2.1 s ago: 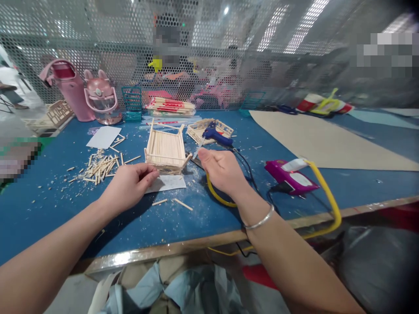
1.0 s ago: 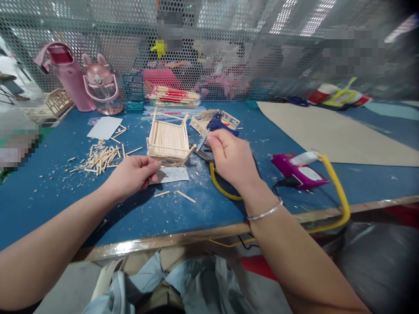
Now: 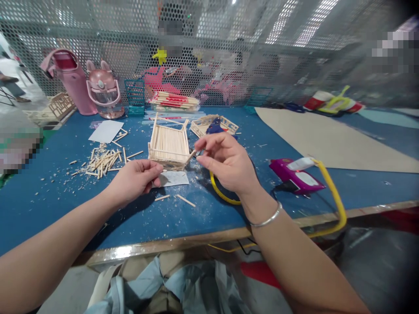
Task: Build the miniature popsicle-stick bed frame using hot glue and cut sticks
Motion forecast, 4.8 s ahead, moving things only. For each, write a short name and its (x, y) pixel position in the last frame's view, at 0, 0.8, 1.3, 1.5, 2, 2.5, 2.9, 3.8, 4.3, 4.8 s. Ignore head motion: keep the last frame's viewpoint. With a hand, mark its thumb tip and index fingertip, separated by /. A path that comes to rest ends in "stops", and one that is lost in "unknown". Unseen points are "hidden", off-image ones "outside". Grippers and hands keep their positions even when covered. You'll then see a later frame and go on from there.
miniature wooden stick bed frame: (170, 145) (170, 145) (169, 145) (167, 142) (178, 133) stops
thin cut wooden stick: hidden (168, 168) (159, 168) hidden hidden hidden hidden hidden (165, 126) (164, 128)
left hand: (165, 167)/(161, 177) (168, 168)/(166, 173) (160, 165)/(158, 172) (156, 157)/(153, 162) (156, 129)/(160, 133) (157, 127)/(159, 130) (159, 129)/(161, 128) (161, 128)/(164, 128) (162, 128)/(164, 127) (164, 128)/(158, 126)
right hand: (198, 155)/(211, 153) (169, 171)/(170, 169) (186, 160)/(185, 155) (182, 146)/(184, 152) (173, 152)/(180, 155) (173, 153)/(179, 155) (176, 151)/(181, 154) stops

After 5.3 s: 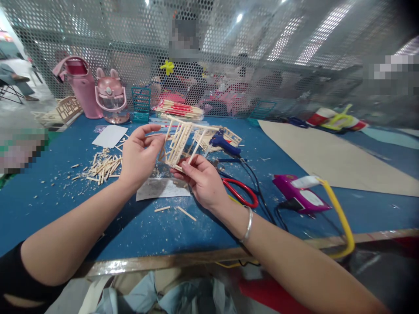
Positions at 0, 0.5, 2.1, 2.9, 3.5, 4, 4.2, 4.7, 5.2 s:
miniature wooden stick bed frame: (183, 145) (181, 144) (188, 140) (164, 140) stops
right hand: (181, 162)/(187, 165) (181, 162)/(186, 164) (185, 159)/(189, 160) (211, 154)/(214, 173) (186, 159)/(195, 173) (202, 151)/(209, 150) (202, 145)/(215, 166) (193, 175)/(183, 175) (188, 170)/(179, 170)

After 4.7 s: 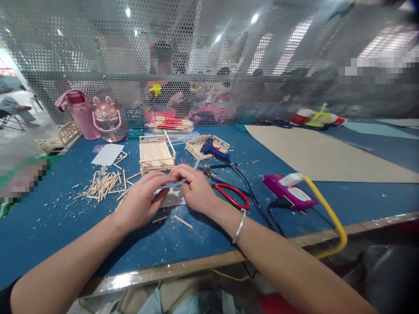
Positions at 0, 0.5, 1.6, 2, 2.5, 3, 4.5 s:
blue hot glue gun: (215, 151) (215, 151) (215, 151) (215, 151) (215, 151) (215, 151) (195, 158)
left hand: (165, 188)/(175, 181) (171, 195)/(178, 197) (157, 199)/(159, 198) (158, 199)/(160, 199) (166, 188)/(170, 189) (166, 192)/(168, 196) (167, 199)/(168, 205)
right hand: (184, 184)/(174, 185) (179, 180)/(171, 181) (173, 190)/(171, 191) (171, 183)/(170, 187) (168, 187)/(170, 181) (210, 141)/(207, 141) (195, 165)/(200, 174)

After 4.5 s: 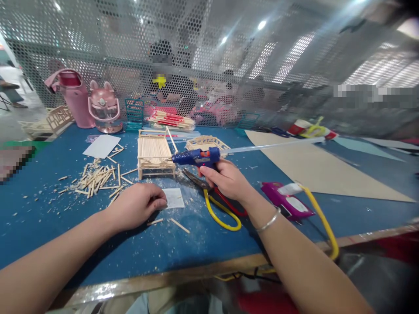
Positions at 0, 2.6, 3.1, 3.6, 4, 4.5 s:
blue hot glue gun: (198, 158) hidden (198, 160) (213, 152) (216, 141) (211, 148)
left hand: (165, 200)/(165, 206) (165, 200)/(165, 206) (166, 200)/(164, 206) (165, 200)/(164, 206) (165, 200)/(166, 207) (166, 178)/(164, 183)

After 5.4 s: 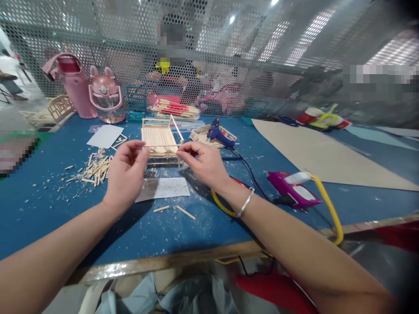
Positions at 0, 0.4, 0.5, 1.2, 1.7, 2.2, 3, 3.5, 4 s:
miniature wooden stick bed frame: (162, 140) (162, 140) (162, 140) (160, 140) (160, 141) (160, 141) (161, 141) (168, 148) (161, 149)
left hand: (150, 150)/(146, 148) (148, 153)/(143, 142) (149, 154)/(145, 143) (150, 154)/(147, 144) (150, 154)/(147, 144) (150, 154)/(147, 144) (150, 154)/(148, 149) (151, 156)/(152, 142) (158, 154)/(148, 138)
right hand: (177, 152)/(177, 155) (177, 147)/(175, 151) (176, 147)/(174, 151) (174, 147)/(173, 151) (174, 147)/(173, 151) (176, 149)/(171, 151) (180, 148)/(179, 147) (168, 144)/(165, 149) (158, 145)/(157, 151)

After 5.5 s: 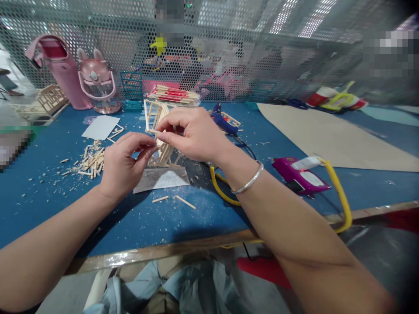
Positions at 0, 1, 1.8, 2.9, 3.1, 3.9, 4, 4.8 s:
thin cut wooden stick: hidden hidden (168, 124) (164, 138) stops
left hand: (155, 148)/(157, 146) (158, 146)/(159, 146) (148, 139)/(150, 142) (154, 154)/(146, 126) (154, 154)/(147, 127) (156, 155)/(153, 133) stops
right hand: (158, 134)/(159, 139) (161, 133)/(160, 138) (190, 122)/(191, 125) (174, 141)/(176, 140) (176, 142)/(178, 141) (176, 144)/(176, 140) stops

